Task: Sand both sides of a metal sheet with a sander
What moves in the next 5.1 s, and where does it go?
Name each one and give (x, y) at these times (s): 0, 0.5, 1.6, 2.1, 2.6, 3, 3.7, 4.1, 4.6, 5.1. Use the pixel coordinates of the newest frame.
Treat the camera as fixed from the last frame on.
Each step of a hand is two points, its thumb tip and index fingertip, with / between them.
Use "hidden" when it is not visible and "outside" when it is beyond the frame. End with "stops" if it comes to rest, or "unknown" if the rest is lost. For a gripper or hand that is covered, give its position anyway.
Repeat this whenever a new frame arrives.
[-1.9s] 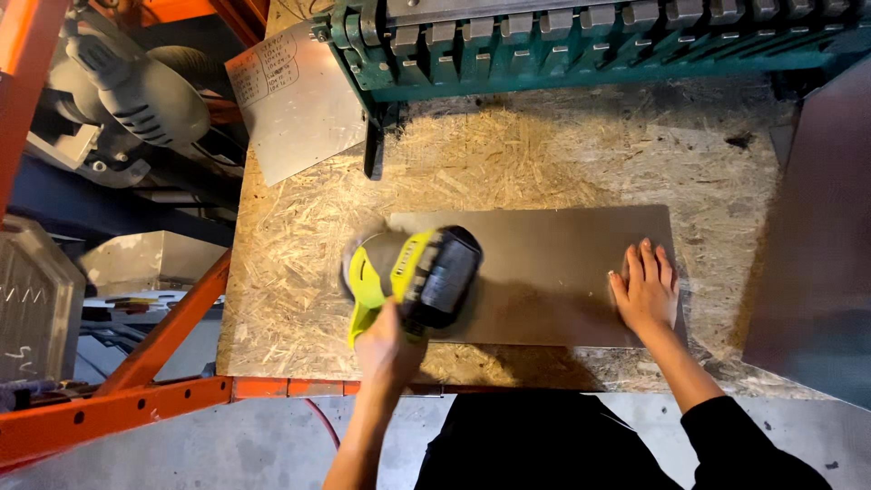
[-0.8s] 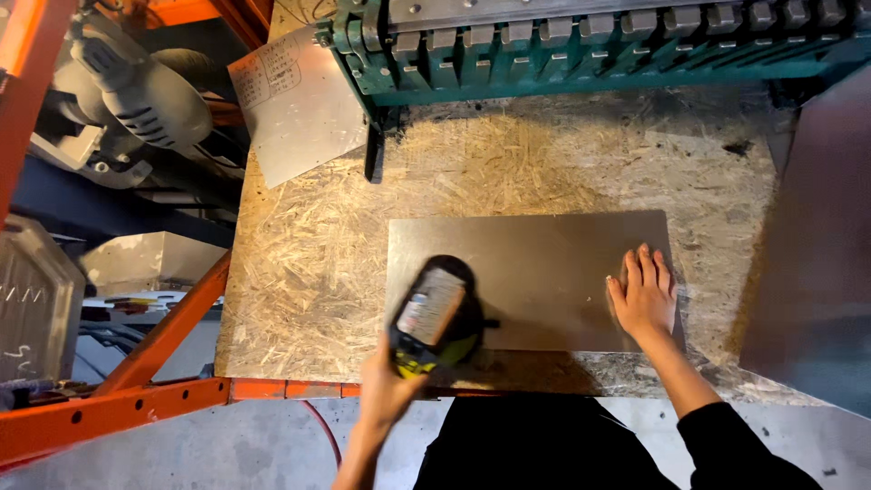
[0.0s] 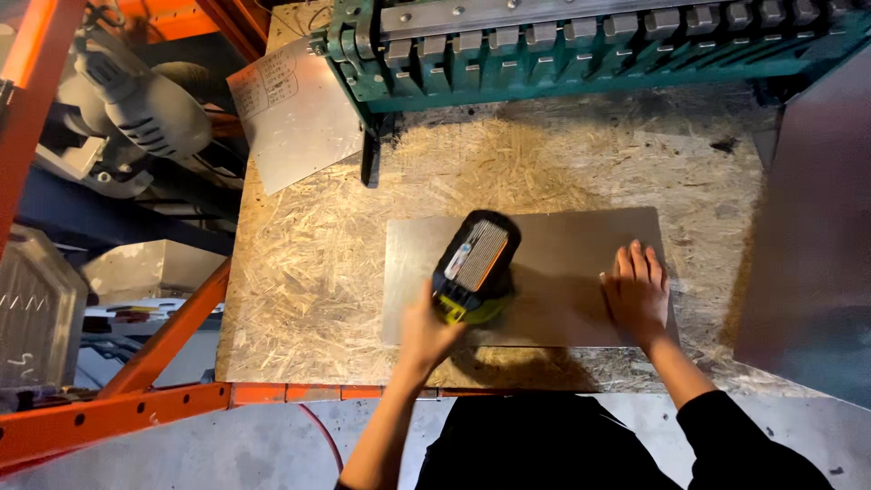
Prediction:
yellow-green and black cordless sander: (475, 275) (462, 214) (446, 233) (431, 216) (383, 248) (396, 223) (450, 256) (502, 286) (417, 287) (461, 272)
left hand: (476, 322)/(448, 280) (464, 252)/(439, 226) (449, 279)/(419, 255) (437, 253)/(409, 230) (394, 281)/(363, 255) (401, 263)/(374, 236) (451, 303)/(422, 274) (484, 337)/(461, 299) (421, 336)/(396, 303) (459, 323)/(428, 289)

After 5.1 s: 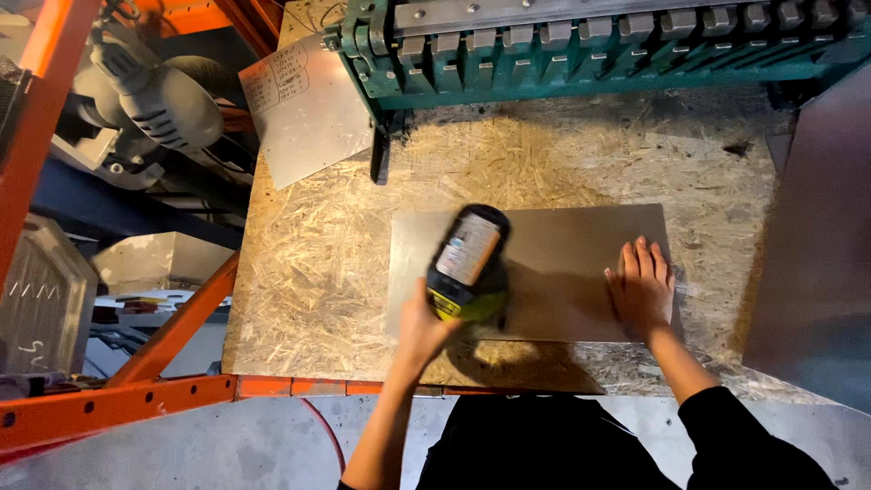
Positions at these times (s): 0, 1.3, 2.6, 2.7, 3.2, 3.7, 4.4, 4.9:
yellow-green and black cordless sander: (470, 269) (404, 266) (517, 281) (502, 289) (495, 223) (538, 223) (534, 226) (530, 248)
left hand: (466, 320)/(436, 286) (415, 313)/(385, 291) (498, 329)/(477, 284) (486, 340)/(467, 290) (497, 273)/(469, 243) (556, 279)/(513, 247) (432, 286)/(427, 261) (439, 295)/(428, 267)
right hand: (606, 274)/(627, 247) (606, 271)/(623, 244) (610, 270)/(626, 243) (608, 270)/(624, 242) (605, 268)/(621, 241) (604, 268)/(622, 240) (545, 261)/(596, 221) (539, 279)/(573, 255)

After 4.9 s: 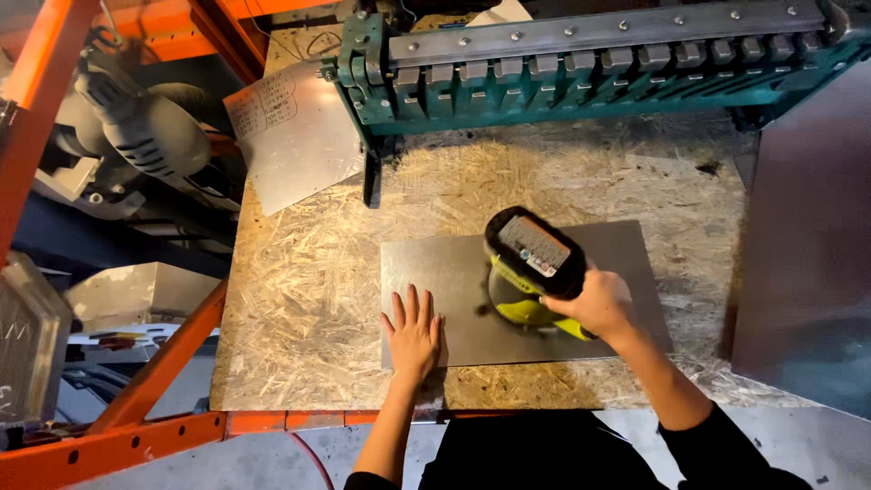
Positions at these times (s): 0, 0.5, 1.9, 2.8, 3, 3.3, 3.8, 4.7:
yellow-green and black cordless sander: (532, 271) (524, 251) (624, 229) (651, 266) (667, 305) (662, 288) (664, 302) (609, 281)
right hand: (543, 301)/(573, 276) (531, 278)/(556, 255) (626, 255)/(654, 255) (666, 300)/(696, 285) (692, 347)/(706, 319) (673, 321)/(708, 305) (680, 342)/(701, 334) (615, 324)/(647, 314)

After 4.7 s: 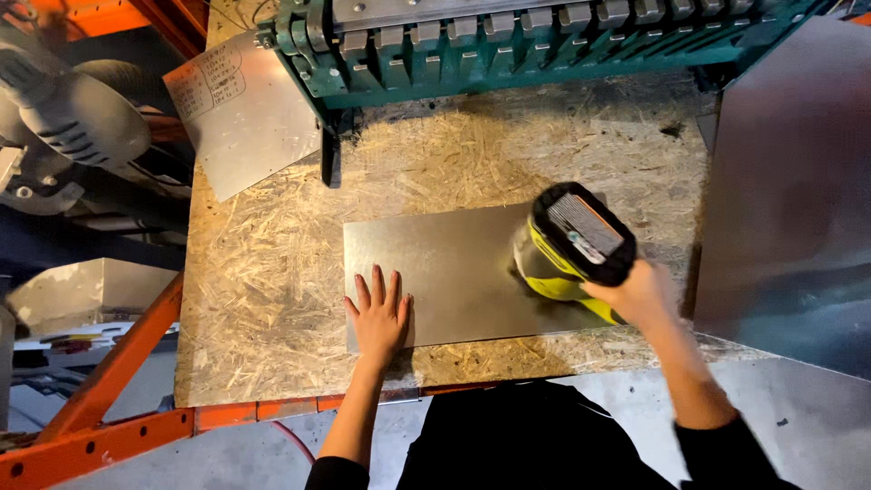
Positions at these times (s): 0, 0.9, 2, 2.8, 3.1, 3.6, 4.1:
yellow-green and black cordless sander: (573, 249) (490, 295) (531, 252) (552, 267) (511, 303) (631, 289) (634, 270)
right hand: (579, 292)/(611, 279) (517, 328)/(531, 290) (538, 287)/(579, 259) (557, 307)/(586, 298) (531, 340)/(557, 320) (640, 331)/(660, 325) (644, 313)/(667, 300)

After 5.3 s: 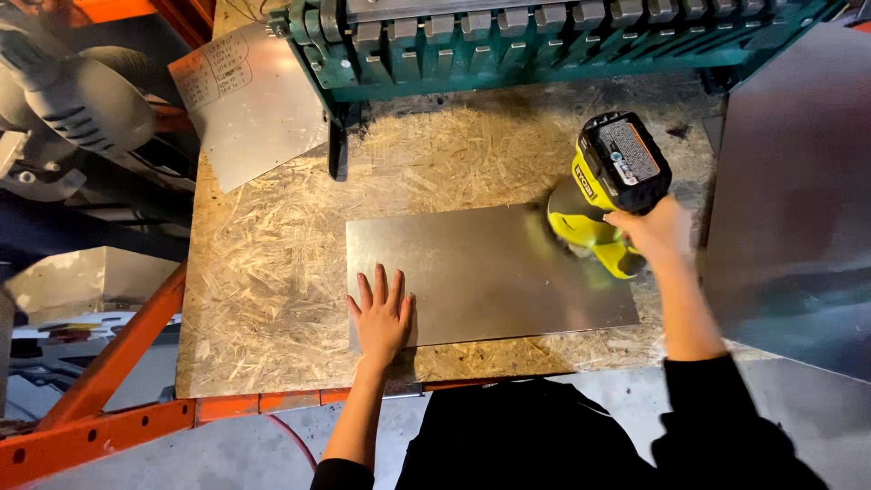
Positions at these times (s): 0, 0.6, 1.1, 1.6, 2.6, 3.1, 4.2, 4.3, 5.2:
yellow-green and black cordless sander: (608, 191) (563, 201) (516, 195) (467, 219) (486, 292) (516, 261) (565, 236) (571, 251) (615, 241)
right hand: (610, 223)/(631, 226) (567, 229)/(596, 220) (521, 225)/(544, 220) (484, 251)/(513, 227) (536, 331)/(530, 296) (533, 297)/(562, 258) (578, 269)/(607, 251) (586, 287)/(614, 258) (626, 280)/(641, 267)

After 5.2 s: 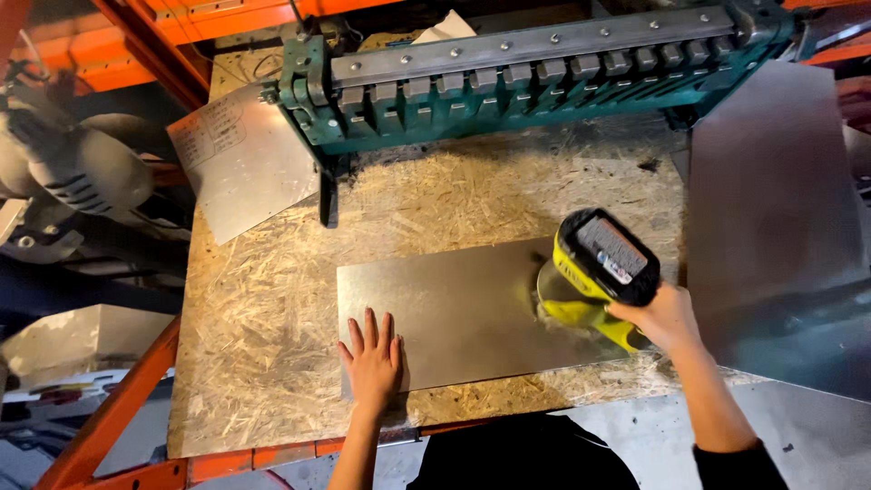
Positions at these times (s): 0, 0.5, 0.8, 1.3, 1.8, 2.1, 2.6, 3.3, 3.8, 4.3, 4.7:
yellow-green and black cordless sander: (596, 275) (605, 303) (622, 271) (590, 258) (566, 255) (557, 247) (509, 271) (463, 274) (526, 279) (567, 288) (571, 278)
right hand: (609, 312)/(624, 299) (630, 341)/(640, 319) (623, 302)/(651, 293) (607, 289)/(620, 267) (579, 286)/(609, 264) (561, 276)/(587, 257) (514, 313)/(543, 277) (475, 302)/(503, 276) (538, 311)/(566, 286) (569, 332)/(604, 318) (576, 315)/(606, 287)

